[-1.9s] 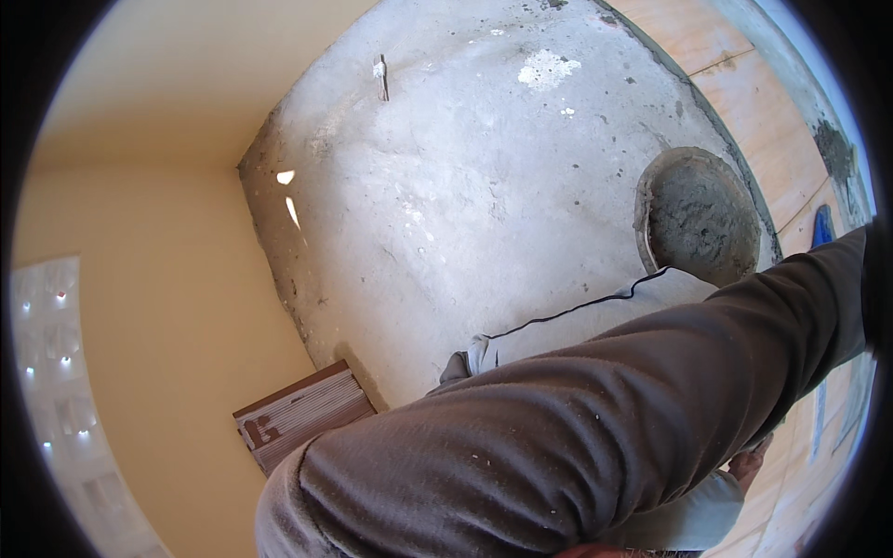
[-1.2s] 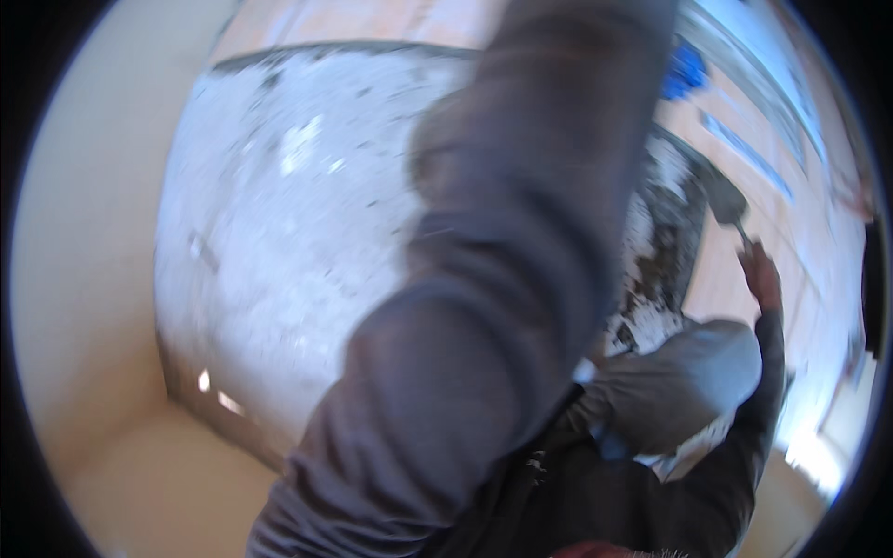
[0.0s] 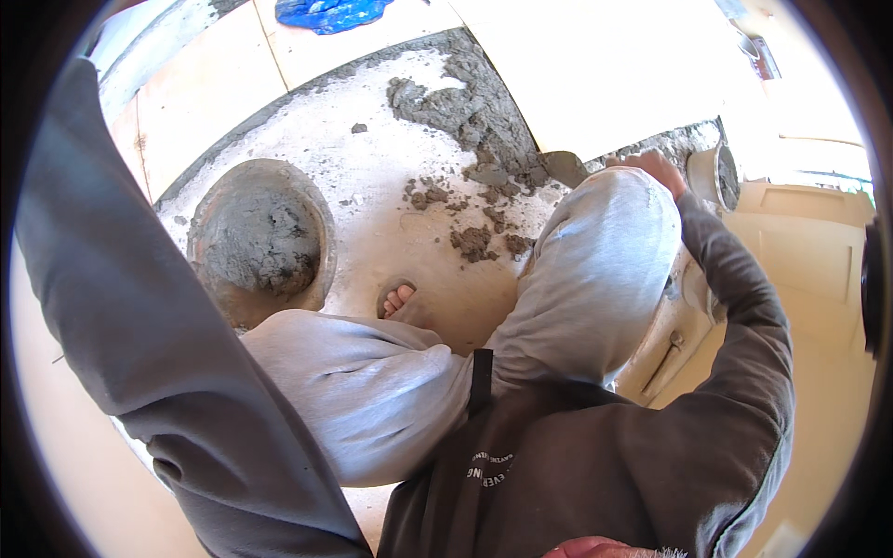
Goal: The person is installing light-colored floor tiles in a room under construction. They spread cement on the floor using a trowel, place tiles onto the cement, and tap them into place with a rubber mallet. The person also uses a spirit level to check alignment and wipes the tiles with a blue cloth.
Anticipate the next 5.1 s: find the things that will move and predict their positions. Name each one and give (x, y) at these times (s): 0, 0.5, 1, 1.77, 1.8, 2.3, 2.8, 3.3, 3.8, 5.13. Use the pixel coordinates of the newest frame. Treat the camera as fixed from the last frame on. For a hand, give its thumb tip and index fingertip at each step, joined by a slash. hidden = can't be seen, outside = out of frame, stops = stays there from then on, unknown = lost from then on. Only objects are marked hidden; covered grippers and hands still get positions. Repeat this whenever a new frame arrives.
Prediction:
trowel with wooden handle: (567, 169) (568, 177) (531, 135) (480, 72) (484, 71) (483, 96) (473, 115) (503, 80) (446, 89) (479, 129)
right hand: (622, 171)/(624, 166) (607, 233)/(606, 220) (537, 169)/(533, 181) (479, 93)/(487, 107) (485, 89)/(492, 104) (473, 119)/(474, 128) (495, 140)/(502, 137) (505, 92)/(507, 110) (464, 107)/(476, 117) (490, 134)/(500, 157)

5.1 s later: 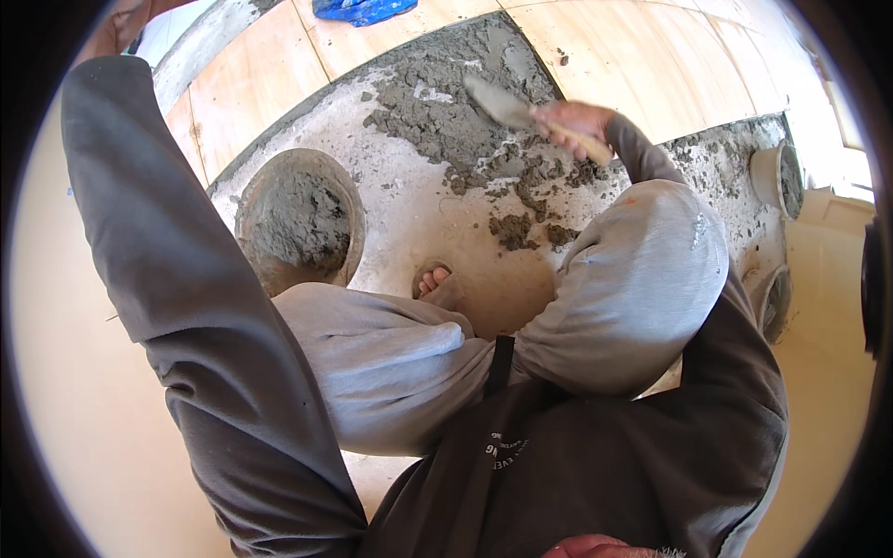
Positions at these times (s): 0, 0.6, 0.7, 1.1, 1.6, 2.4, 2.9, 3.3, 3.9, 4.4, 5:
trowel with wooden handle: (518, 113) (493, 100) (498, 99) (523, 97) (476, 98) (511, 51) (585, 180) (555, 196) (726, 240) (738, 234) (738, 234)
right hand: (530, 118)/(542, 142) (515, 125)/(526, 124) (513, 122)/(524, 130) (534, 105)/(535, 122) (490, 119)/(493, 120) (510, 57)/(517, 79) (597, 206)/(598, 220) (570, 215)/(576, 239) (704, 264)/(709, 263) (693, 291)/(693, 288) (688, 264)/(683, 265)

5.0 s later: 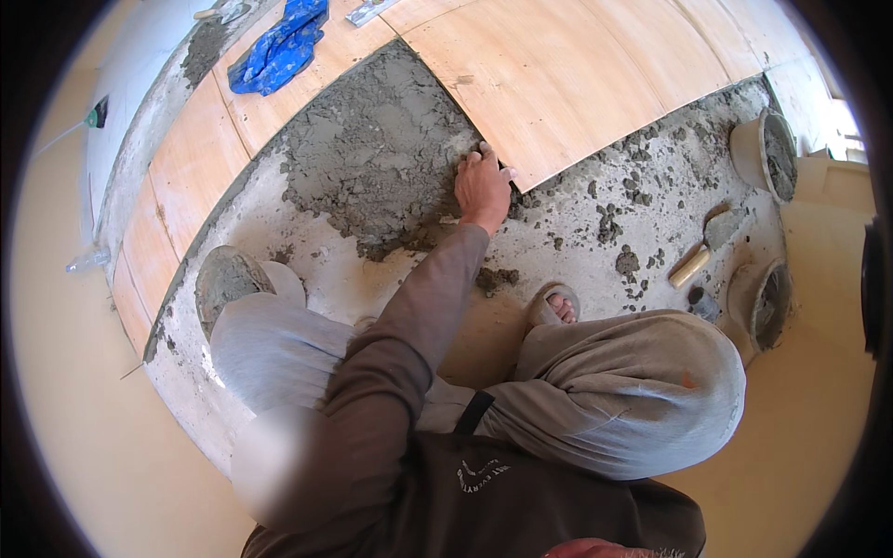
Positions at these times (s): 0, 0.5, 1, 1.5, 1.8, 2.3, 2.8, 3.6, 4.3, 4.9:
rubber mallet: (705, 307) (650, 212) (558, 125) (589, 134) (588, 121) (545, 96) (530, 41) (504, 104) (577, 125) (614, 89)
left hand: (510, 170)/(481, 146) (481, 132)/(462, 130) (479, 135)/(472, 146) (484, 129)/(478, 141) (482, 133)/(475, 144) (479, 131)/(471, 141) (477, 128)/(470, 140) (478, 130)/(471, 141) (500, 153)/(478, 106) unknown
right hand: (656, 279)/(653, 278) (642, 280)/(637, 281) (577, 210)/(592, 207) (572, 203)/(587, 208) (571, 194)/(585, 196) (563, 165)/(576, 172) (547, 120)/(565, 124) (537, 146)/(556, 152) (581, 207)/(592, 207) (609, 154)/(606, 167)

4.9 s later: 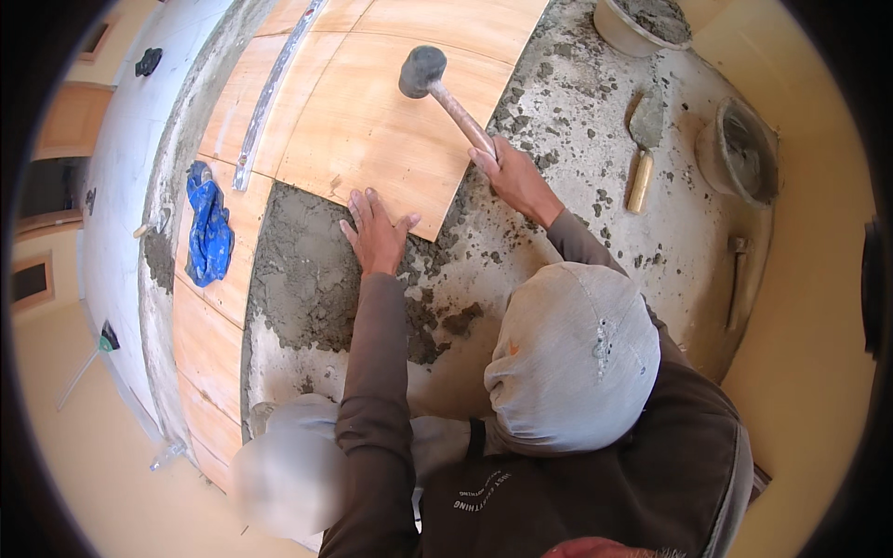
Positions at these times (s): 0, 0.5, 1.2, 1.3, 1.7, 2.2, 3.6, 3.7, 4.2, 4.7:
rubber mallet: (440, 95) (527, 118) (506, 98) (471, 137) (345, 132) (365, 135) (420, 127) (432, 163) (584, 171) (582, 168)
right hand: (475, 155)/(487, 163) (527, 150)/(516, 169) (513, 174)/(521, 173) (493, 192)/(506, 183) (402, 170)/(418, 151) (408, 159)/(428, 147) (464, 194)/(483, 188) (472, 204)/(490, 198) (586, 227)/(585, 236) (450, 139)/(446, 107)

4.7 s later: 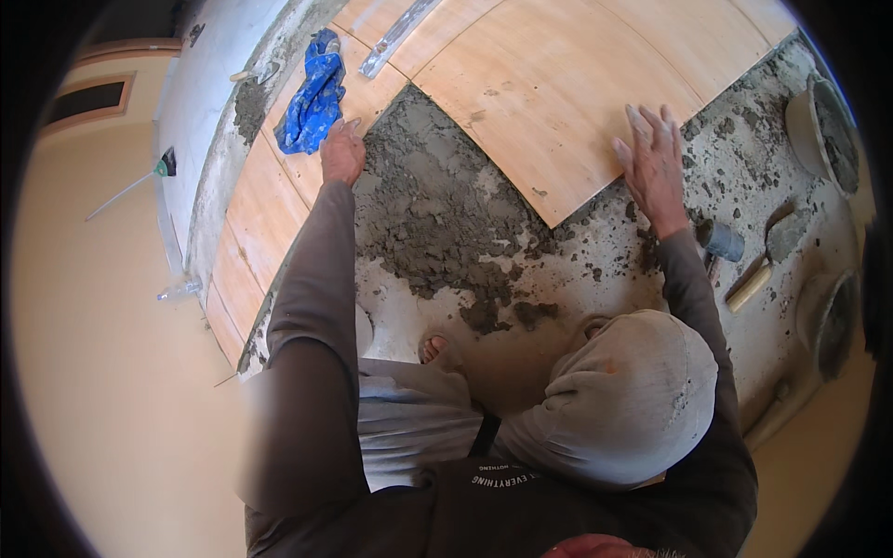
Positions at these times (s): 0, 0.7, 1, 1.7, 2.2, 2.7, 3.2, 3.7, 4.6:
blue cloth: (311, 98) (315, 91) (388, 50) (580, 235) (250, 92) (298, 133) stops
metal spirit level: (399, 33) (399, 33) (399, 33) (399, 33) (399, 33) outside (572, 26) (576, 54) (577, 55)
left hand: (354, 138)/(355, 118) (303, 100)/(290, 99) (385, 21)/(357, 10) (601, 239)/(613, 201) (264, 88)/(237, 89) (420, 36)/(390, 25) (506, 82)/(492, 69) (531, 106)/(523, 84) (530, 107)/(526, 81)
right hand: (619, 139)/(630, 107) (567, 107)/(574, 74) (572, 106)/(578, 74) (637, 82)/(638, 67) (575, 95)/(579, 66) (569, 98)/(575, 69) (629, 77)/(638, 64) (623, 75)/(631, 61) (621, 76)/(627, 63)

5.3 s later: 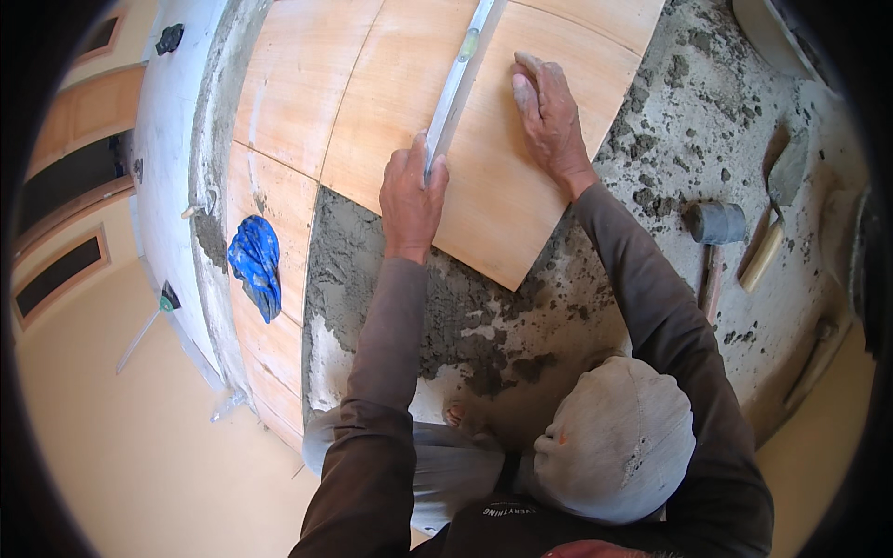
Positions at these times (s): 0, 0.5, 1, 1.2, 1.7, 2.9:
rubber mallet: (714, 243) (714, 243) (714, 243) (714, 243) (714, 236) outside
metal spirit level: (462, 73) (277, 90) (273, 133) stops
left hand: (441, 160)/(424, 134) (288, 184)/(272, 175) (465, 129)/(412, 107) (475, 123)/(417, 102) (479, 123)/(414, 98) unknown
right hand: (518, 81)/(518, 59) (503, 109)/(493, 84) (478, 39)/(493, 4) (486, 25)/outside (709, 289)/(728, 270) (467, 45)/(498, 31)

